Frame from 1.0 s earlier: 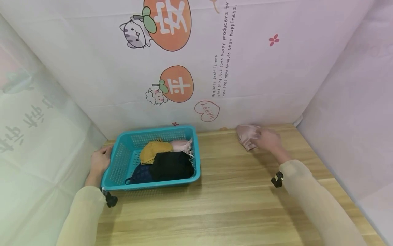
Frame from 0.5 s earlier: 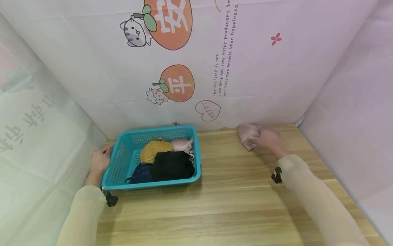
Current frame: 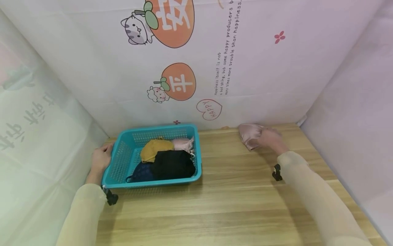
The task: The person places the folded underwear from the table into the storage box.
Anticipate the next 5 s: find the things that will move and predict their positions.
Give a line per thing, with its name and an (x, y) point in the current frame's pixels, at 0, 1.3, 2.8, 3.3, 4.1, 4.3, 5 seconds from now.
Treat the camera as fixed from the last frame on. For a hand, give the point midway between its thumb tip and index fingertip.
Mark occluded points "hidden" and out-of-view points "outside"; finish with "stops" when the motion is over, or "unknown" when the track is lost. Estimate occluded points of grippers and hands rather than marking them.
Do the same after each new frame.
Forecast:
folded pale pink bra: (250, 135) (245, 135) (239, 132) (237, 131) (232, 129) (229, 128) (220, 126)
right hand: (258, 136) (253, 142) (249, 140) (245, 137) (241, 137) (239, 137) (230, 135)

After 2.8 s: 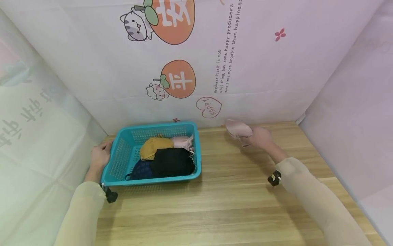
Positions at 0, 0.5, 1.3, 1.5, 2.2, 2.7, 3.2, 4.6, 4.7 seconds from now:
folded pale pink bra: (239, 130) (236, 129) (231, 127) (228, 127) (219, 125) (215, 124) (209, 124) (191, 124) (190, 124)
right hand: (248, 138) (244, 135) (240, 135) (238, 135) (229, 133) (224, 132) (219, 131) (203, 130) (201, 131)

